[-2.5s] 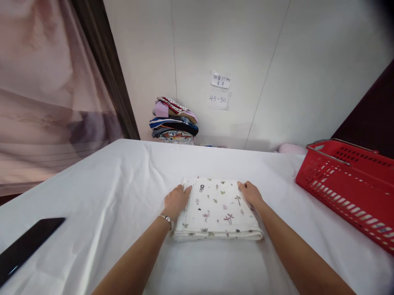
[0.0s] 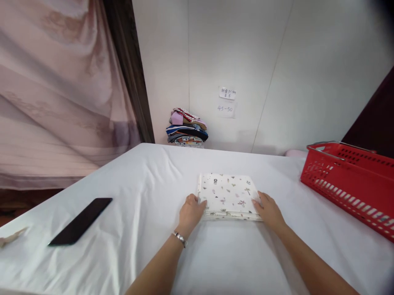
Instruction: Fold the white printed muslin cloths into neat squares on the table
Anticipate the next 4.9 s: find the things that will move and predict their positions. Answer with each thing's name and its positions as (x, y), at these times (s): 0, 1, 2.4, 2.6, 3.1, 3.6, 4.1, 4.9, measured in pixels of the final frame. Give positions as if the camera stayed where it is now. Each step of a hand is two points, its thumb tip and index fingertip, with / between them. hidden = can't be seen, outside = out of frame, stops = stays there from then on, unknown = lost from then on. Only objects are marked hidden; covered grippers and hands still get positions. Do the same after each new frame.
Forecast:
left hand: (203, 201)/(198, 202) (199, 211)/(197, 206) (198, 211)/(196, 213) (198, 210)/(195, 214) (200, 210)/(193, 216) (197, 213)/(194, 217) (199, 214)/(195, 218) (201, 212)/(194, 216)
right hand: (254, 201)/(256, 193) (205, 209)/(202, 212) (204, 211)/(200, 208) (203, 214)/(199, 208) (209, 206)/(205, 203) (206, 213)/(199, 210) (207, 212)/(201, 208) (210, 210)/(205, 205)

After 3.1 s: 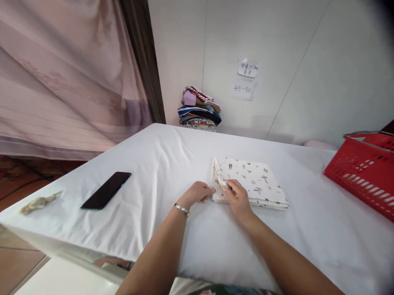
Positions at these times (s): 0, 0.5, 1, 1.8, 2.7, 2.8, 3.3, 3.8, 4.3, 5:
left hand: (215, 191)/(208, 196) (212, 194)/(209, 197) (214, 195)/(210, 198) (216, 193)/(209, 196) (216, 193)/(212, 195) (215, 193)/(211, 195) (216, 192)/(213, 194) (215, 193)/(212, 193) (220, 201)/(212, 200) (216, 201)/(214, 199)
right hand: (226, 189)/(221, 185) (222, 195)/(214, 191) (223, 194)/(216, 189) (226, 192)/(221, 187) stops

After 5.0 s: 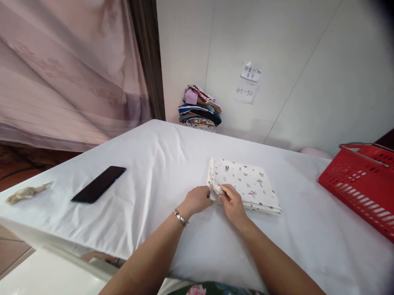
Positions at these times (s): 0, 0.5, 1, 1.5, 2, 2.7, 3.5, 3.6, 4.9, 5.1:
left hand: (210, 202)/(208, 200) (215, 195)/(214, 189) (211, 193)/(211, 184) (211, 192)/(211, 178) (213, 195)/(206, 196) (212, 193)/(211, 186) (210, 191)/(206, 192) (210, 193)/(208, 193) (220, 183)/(210, 176) (220, 183)/(209, 176)
right hand: (221, 195)/(216, 188) (223, 194)/(218, 186) (220, 197)/(213, 188) (218, 197)/(213, 186) (222, 193)/(219, 184) (221, 195)/(217, 185) (222, 192)/(220, 182) (222, 191)/(222, 180) (224, 195)/(214, 184) (222, 196)/(213, 186)

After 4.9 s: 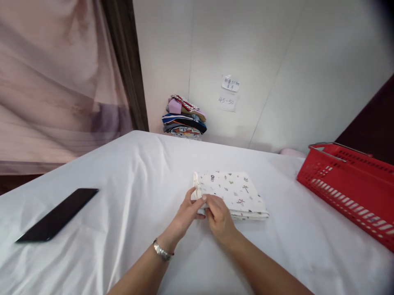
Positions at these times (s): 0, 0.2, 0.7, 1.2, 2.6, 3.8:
white printed muslin cloth: (227, 193) (228, 192) (227, 189) (226, 190) (225, 176) (222, 186)
left hand: (207, 195)/(197, 188) (207, 195)/(196, 188) (207, 195)/(196, 187) (205, 195)/(194, 186) (202, 177)/(194, 173) (192, 190)/(188, 181)
right hand: (212, 207)/(201, 197) (209, 209)/(199, 199) (210, 212)/(203, 203) (267, 203)/(265, 199) (251, 185)/(251, 180) (204, 170)/(207, 163)

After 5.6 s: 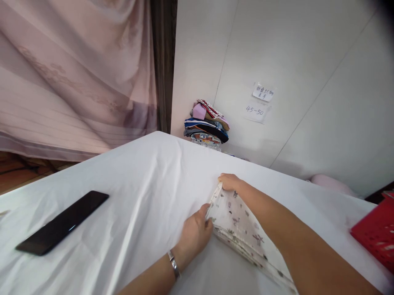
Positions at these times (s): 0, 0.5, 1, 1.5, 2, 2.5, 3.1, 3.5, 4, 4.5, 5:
white printed muslin cloth: (245, 228) (247, 222) (248, 222) (250, 221) (254, 223) (253, 219) (254, 220) (253, 221) (254, 221) (256, 223) (250, 221)
left hand: (207, 221)/(209, 206) (205, 222)/(209, 208) (206, 219)/(208, 207) (207, 218)/(208, 208) (233, 233)/(236, 233) (237, 232)/(232, 236) (239, 233)/(240, 238) (235, 237)/(242, 241) (240, 246)/(246, 246) (222, 233)/(224, 228) (217, 208)/(210, 201)
right hand: (223, 186)/(219, 186) (221, 189)/(221, 180) (218, 203)/(219, 192) outside/(271, 263) (278, 267)/(268, 260) (276, 262)/(265, 252) (288, 266)/(270, 251) (281, 273)/(265, 261) (281, 273)/(267, 262) outside/(282, 277) (297, 252)/(294, 237)

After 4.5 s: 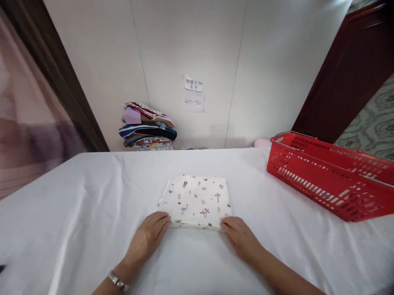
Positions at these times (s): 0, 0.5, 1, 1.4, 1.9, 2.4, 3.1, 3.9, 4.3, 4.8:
left hand: (168, 224)/(172, 219) (163, 206)/(158, 203) (170, 217)/(162, 207) (187, 219)/(185, 202) (188, 223)/(186, 206) (196, 236)/(198, 214) (175, 250)/(178, 225) (171, 200)/(162, 197) (175, 199)/(165, 197) (171, 189)/(159, 188)
right hand: (229, 233)/(218, 227) (232, 203)/(232, 194) (230, 198)/(230, 185) (215, 221)/(211, 203) (220, 228)/(213, 209) (210, 239)/(203, 219) (233, 231)/(227, 214) (226, 192)/(231, 185) (222, 188)/(227, 182) (220, 183)/(226, 177)

